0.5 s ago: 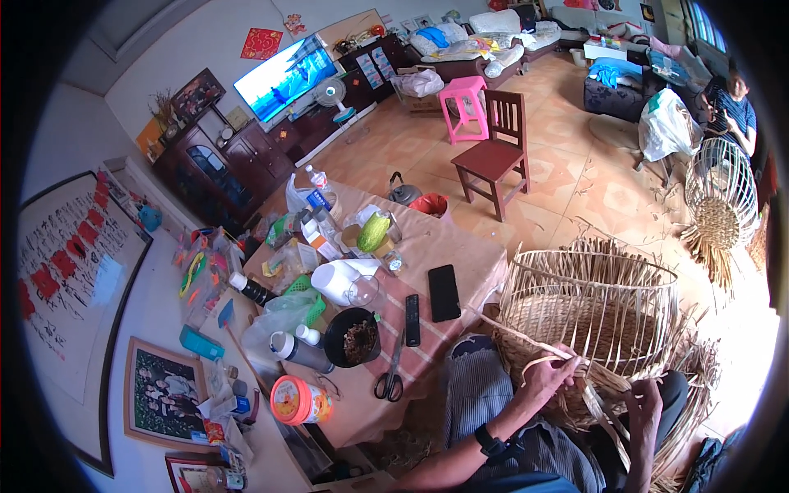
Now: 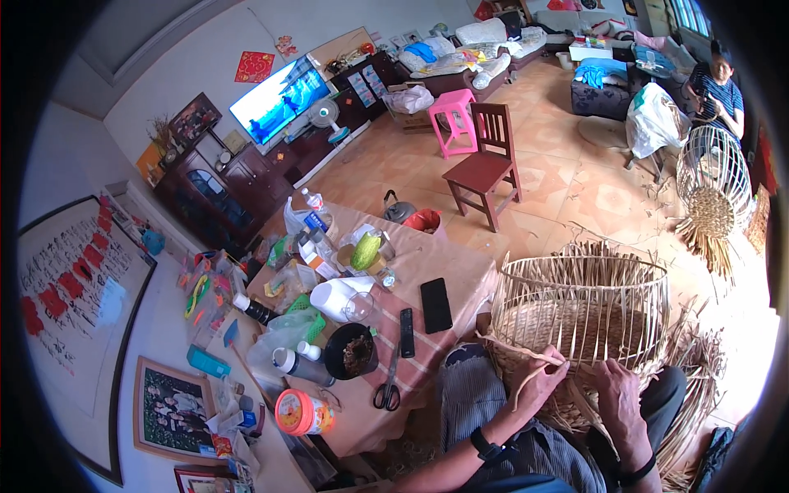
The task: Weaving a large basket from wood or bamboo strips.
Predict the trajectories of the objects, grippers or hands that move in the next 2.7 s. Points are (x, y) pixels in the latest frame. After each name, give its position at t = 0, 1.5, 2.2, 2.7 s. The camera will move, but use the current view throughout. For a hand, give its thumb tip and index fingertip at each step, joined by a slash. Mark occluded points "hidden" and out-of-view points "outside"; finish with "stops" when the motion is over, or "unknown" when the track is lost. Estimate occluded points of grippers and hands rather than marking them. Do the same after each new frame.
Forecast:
long flat weaving strip: (538, 356) (612, 376) (635, 396) (657, 403)
left hand: (569, 363)/(561, 362) (565, 358)/(560, 360) (559, 353)/(570, 340) (573, 373)/(564, 364)
right hand: (599, 382)/(603, 378) (645, 404)/(644, 410) (684, 418)/(673, 431) (585, 389)/(588, 374)

